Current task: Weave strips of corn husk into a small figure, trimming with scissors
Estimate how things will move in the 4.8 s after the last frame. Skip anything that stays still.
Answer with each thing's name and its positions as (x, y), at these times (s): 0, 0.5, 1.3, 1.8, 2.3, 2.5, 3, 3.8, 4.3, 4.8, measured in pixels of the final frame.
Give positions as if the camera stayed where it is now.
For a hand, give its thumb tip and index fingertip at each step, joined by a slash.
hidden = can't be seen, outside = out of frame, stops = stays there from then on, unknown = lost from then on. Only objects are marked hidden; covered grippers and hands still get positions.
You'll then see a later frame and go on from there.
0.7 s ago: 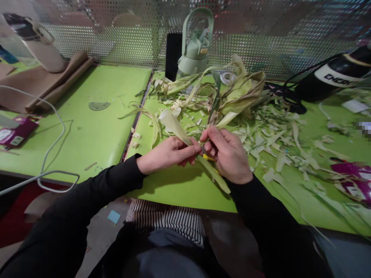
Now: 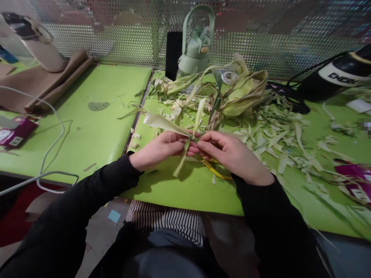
woven corn husk figure: (192, 139) (190, 142) (198, 143) (197, 132) (190, 134) (188, 136) (197, 150) (188, 128) (189, 139) (190, 140)
left hand: (188, 143)/(200, 142) (187, 142)/(187, 148) (198, 146)/(191, 155) (180, 121)/(184, 118) (193, 141)/(191, 138) (190, 137)/(189, 140) (201, 151)/(193, 158) (188, 131)/(189, 125) (193, 136)/(199, 138) (195, 136)/(199, 139)
right hand: (196, 142)/(199, 149) (194, 143)/(196, 153) (199, 155)/(207, 170) (200, 140)/(198, 145) (192, 145)/(189, 143) (191, 143)/(193, 146) (204, 132)/(200, 140) (175, 150)/(180, 156) (181, 153)/(187, 165) (178, 155)/(188, 167)

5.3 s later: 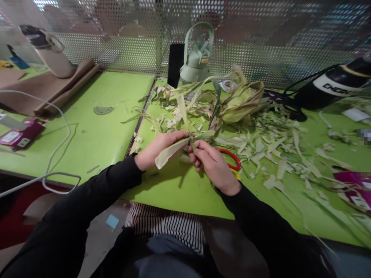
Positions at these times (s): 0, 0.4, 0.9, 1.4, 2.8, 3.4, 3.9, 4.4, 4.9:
woven corn husk figure: (191, 139) (192, 141) (192, 141) (191, 138) (198, 157) (201, 163) (200, 150) (198, 147) (201, 154)
left hand: (189, 145)/(191, 143) (185, 147)/(186, 148) (186, 147)/(189, 143) (189, 141)/(187, 148) (200, 165)/(197, 166) (205, 167)/(194, 175) (197, 154)/(207, 154) (198, 151)/(198, 153) (191, 159)/(195, 159)
right hand: (191, 147)/(190, 154) (193, 144)/(193, 155) (192, 148)/(192, 158) (195, 148)/(192, 155) (209, 145)/(199, 140) (209, 145)/(212, 154) (217, 142)/(214, 136) (200, 158)/(199, 154) (205, 157)/(204, 157)

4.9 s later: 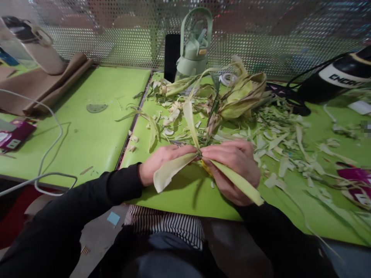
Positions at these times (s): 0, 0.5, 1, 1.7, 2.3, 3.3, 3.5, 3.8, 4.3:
woven corn husk figure: (199, 153) (198, 151) (197, 149) (194, 150) (186, 144) (186, 149) (188, 152) (189, 146) (201, 158)
left hand: (188, 158)/(193, 158) (200, 147)/(195, 165) (196, 150)/(195, 148) (196, 154)/(196, 150) (186, 144)/(185, 141) (187, 151)/(184, 153) (186, 158)/(180, 160) (194, 153)/(191, 157) (201, 164)/(196, 171)
right hand: (202, 157)/(202, 156) (200, 156)/(202, 157) (197, 166)/(187, 163) (197, 152)/(198, 152) (191, 156)/(190, 154) (195, 155)/(202, 147) (191, 155)/(197, 152) (196, 158)/(201, 140) (202, 148)/(198, 146)

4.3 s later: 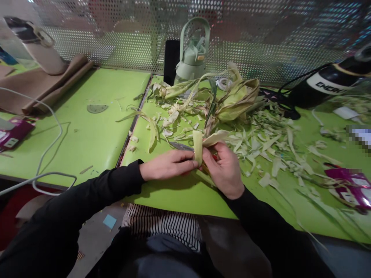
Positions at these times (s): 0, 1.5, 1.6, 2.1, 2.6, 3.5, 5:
woven corn husk figure: (199, 158) (196, 155) (196, 155) (197, 157) (197, 159) (194, 152) (197, 152)
left hand: (199, 163)/(194, 170) (197, 157)/(189, 168) (193, 156)/(188, 166) (196, 161)/(193, 170) (198, 162)/(191, 171) (193, 148)/(191, 158) (198, 156)/(201, 152)
right hand: (200, 148)/(196, 146) (198, 149)/(200, 147) (201, 146)/(197, 146) (218, 142)/(202, 141) (213, 149)/(201, 159) (197, 153)/(198, 150) (200, 152)/(198, 150)

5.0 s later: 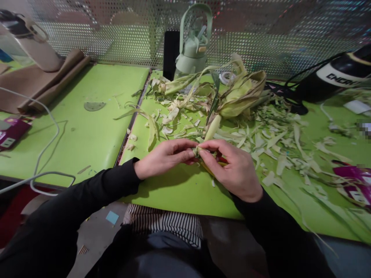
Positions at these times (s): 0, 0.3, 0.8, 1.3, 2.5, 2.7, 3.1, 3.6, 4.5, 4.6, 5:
woven corn husk figure: (197, 151) (199, 155) (203, 160) (198, 157) (196, 149) (196, 151) (196, 156) (194, 149) (193, 151) (192, 151) (198, 151)
left hand: (198, 155)/(201, 151) (202, 158)/(203, 153) (204, 164)/(204, 156) (200, 165)/(199, 155) (198, 152)/(193, 148) (199, 155)/(195, 149) (199, 163)/(196, 155) (194, 154)/(193, 145) (193, 157)/(194, 149) (193, 158)/(194, 150) (196, 155)/(195, 145)
right hand: (200, 150)/(198, 148) (202, 153)/(200, 155) (209, 159)/(205, 165) (202, 159)/(201, 159) (200, 155)/(197, 151) (203, 153)/(199, 152) (201, 156)/(198, 157) (201, 152)/(197, 149) (199, 153)/(193, 153) (197, 155)/(190, 155) (200, 150)/(201, 136)

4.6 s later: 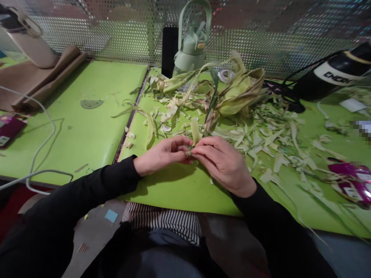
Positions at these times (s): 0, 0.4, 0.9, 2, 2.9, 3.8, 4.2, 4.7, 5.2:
woven corn husk figure: (191, 149) (197, 149) (206, 153) (200, 152) (194, 147) (196, 150) (196, 150) (197, 150) (193, 158)
left hand: (192, 156)/(193, 148) (194, 152)/(194, 143) (196, 161)/(198, 148) (200, 154)/(198, 147) (197, 149)/(185, 154) (204, 159)/(197, 154) (198, 157)/(195, 152) (200, 157)/(194, 159) (199, 168)/(190, 172)
right hand: (196, 153)/(189, 153) (199, 148)/(200, 134) (215, 137)/(213, 142) (210, 141)/(215, 139) (214, 136)/(218, 139) (200, 146)/(216, 117) (198, 155)/(195, 139) (204, 145)/(197, 147) (190, 155)/(189, 143)

